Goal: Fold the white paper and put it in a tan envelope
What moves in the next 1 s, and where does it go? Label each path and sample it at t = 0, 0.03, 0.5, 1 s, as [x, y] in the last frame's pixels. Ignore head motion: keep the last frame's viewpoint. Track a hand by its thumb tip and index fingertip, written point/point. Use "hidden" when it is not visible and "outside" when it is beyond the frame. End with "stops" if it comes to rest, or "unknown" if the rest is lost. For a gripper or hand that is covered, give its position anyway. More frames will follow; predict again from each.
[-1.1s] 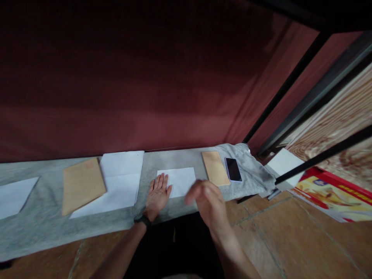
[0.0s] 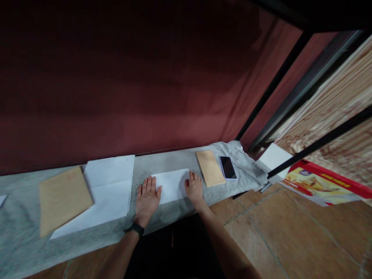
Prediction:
right hand: [188, 181]/[190, 173] [189, 180]/[190, 173] [188, 178]/[187, 180] [186, 170]/[186, 165]

